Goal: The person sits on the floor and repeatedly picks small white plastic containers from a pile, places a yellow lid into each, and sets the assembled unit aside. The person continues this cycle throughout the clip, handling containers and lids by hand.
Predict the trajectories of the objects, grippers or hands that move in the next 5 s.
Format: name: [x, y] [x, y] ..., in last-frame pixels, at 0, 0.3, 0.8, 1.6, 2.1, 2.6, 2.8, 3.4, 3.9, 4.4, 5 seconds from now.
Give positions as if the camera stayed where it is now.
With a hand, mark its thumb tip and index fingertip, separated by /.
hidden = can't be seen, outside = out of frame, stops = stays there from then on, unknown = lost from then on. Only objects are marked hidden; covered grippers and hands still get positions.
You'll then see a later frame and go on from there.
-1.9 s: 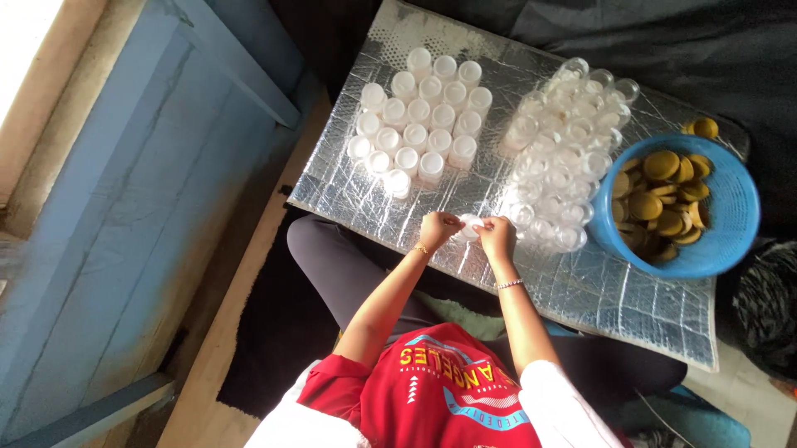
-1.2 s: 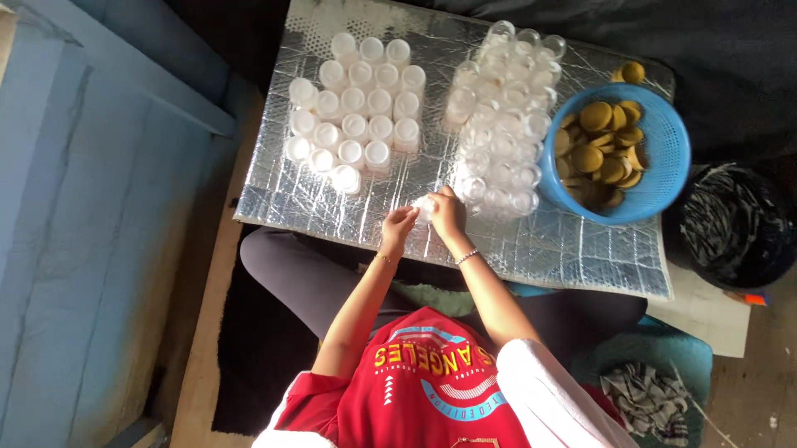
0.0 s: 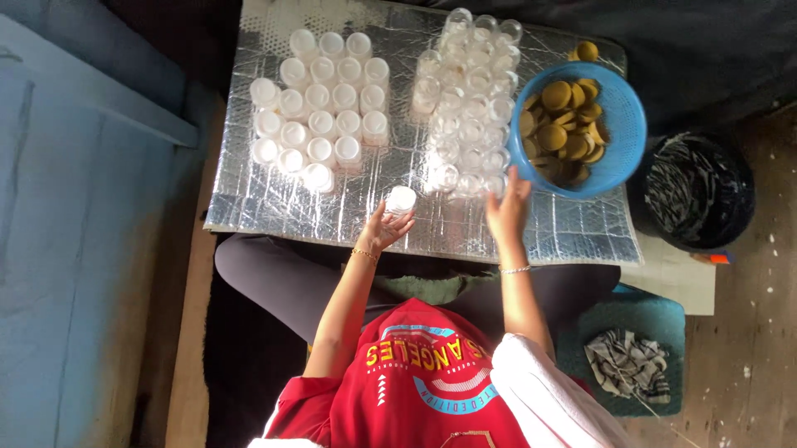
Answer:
small plastic jar with white lid: [400, 203] [399, 201] [398, 199] [397, 193] [398, 194] [389, 188] [385, 189] [388, 200] [394, 188] [375, 147] [367, 143]
left hand: [383, 197]/[391, 214] [385, 197]/[392, 213] [386, 197]/[394, 211] [391, 196]/[398, 208] [393, 191]/[396, 207] [386, 192]/[400, 197] [380, 193]/[401, 200] [364, 215]/[373, 219] [350, 223]/[360, 225] [341, 226]/[351, 225] [342, 222]/[352, 226]
right hand: [489, 193]/[513, 166] [513, 197]/[550, 171] [394, 211]/[401, 177] [388, 206]/[403, 172] [396, 187]/[401, 188] [380, 189]/[388, 165] [381, 190]/[386, 179] [393, 196]/[389, 184] [396, 183]/[412, 173] [379, 159]/[388, 145] [409, 81]/[413, 84]

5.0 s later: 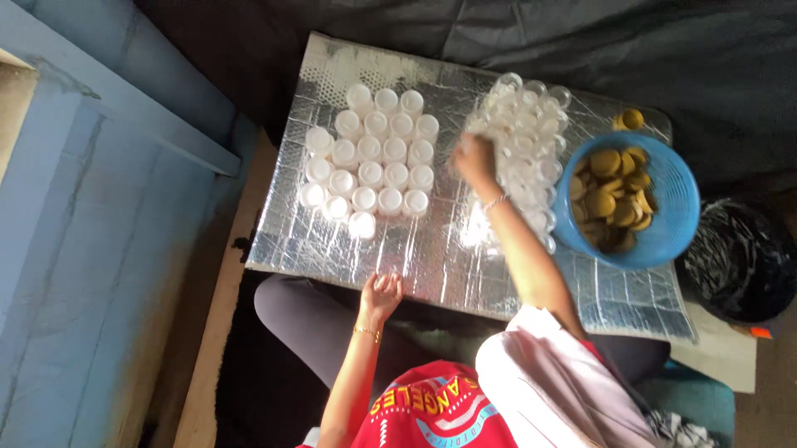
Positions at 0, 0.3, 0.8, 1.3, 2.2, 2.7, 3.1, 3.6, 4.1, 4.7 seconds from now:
small clear plastic jar: [476, 124] [473, 122] [457, 145] [432, 253] stops
right hand: [456, 144]/[459, 147] [464, 127]/[480, 111] [453, 158]/[466, 135] [433, 268]/[438, 243] [572, 227]/[583, 202] [565, 227]/[567, 168] [592, 233]/[583, 214] [557, 220]/[582, 168] [580, 215]/[580, 192] [574, 239]/[580, 204]

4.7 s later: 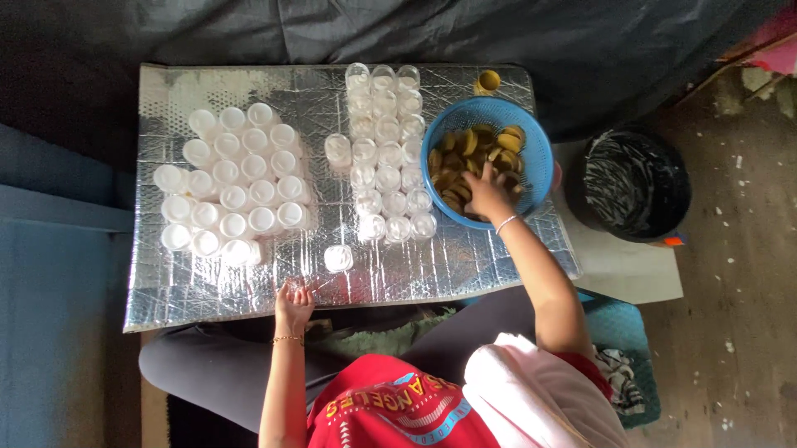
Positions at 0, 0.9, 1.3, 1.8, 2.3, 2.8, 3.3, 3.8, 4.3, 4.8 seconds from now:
yellow lid: hidden hidden hidden hidden [511, 166] [512, 156] [512, 141] hidden hidden hidden
right hand: [465, 209]/[462, 175] [457, 201]/[440, 166] [492, 155]/[493, 142] [474, 198]/[480, 163] [491, 179]/[504, 156] [513, 148]/[509, 140] [476, 207]/[452, 170] [452, 174]/[462, 168] [498, 165]/[502, 154] [473, 187]/[489, 172]

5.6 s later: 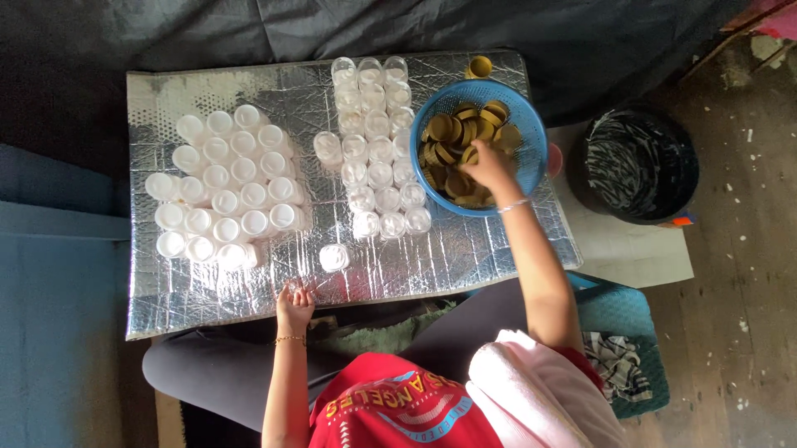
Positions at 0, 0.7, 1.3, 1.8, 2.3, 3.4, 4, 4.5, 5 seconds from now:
white plastic inner lid: hidden hidden hidden hidden hidden [518, 142] [365, 251] [333, 254] [336, 250]
yellow lid: hidden [493, 154] [496, 157] [514, 142] [510, 132] hidden hidden hidden hidden
left hand: [287, 285]/[293, 293] [287, 286]/[293, 294] [286, 285]/[292, 295] [286, 287]/[291, 296] [287, 283]/[292, 293] [293, 284]/[297, 293] [314, 259]/[315, 255] [335, 259]/[330, 254] [332, 255]/[325, 250]
right hand: [460, 170]/[470, 146] [475, 164]/[497, 138] [504, 143]/[509, 136] [540, 131]/[520, 123] [440, 194]/[454, 166] [522, 114]/[513, 129] [361, 270]/[353, 232] [337, 267]/[330, 241] [339, 255]/[344, 243]

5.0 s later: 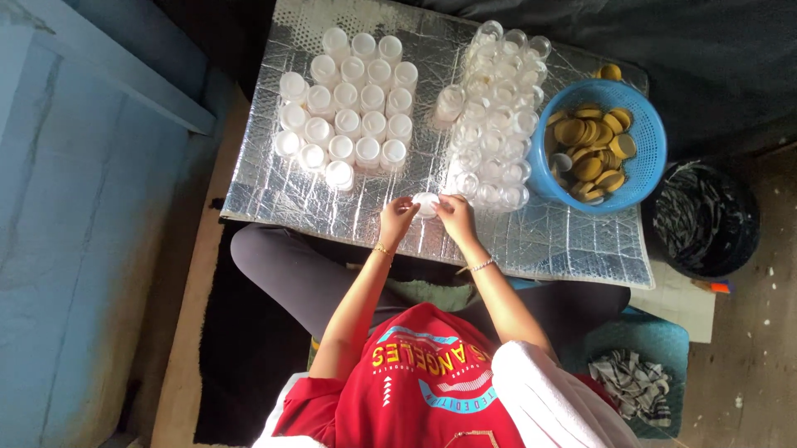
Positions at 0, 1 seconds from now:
right hand: [430, 205]/[437, 196] [426, 207]/[431, 210]

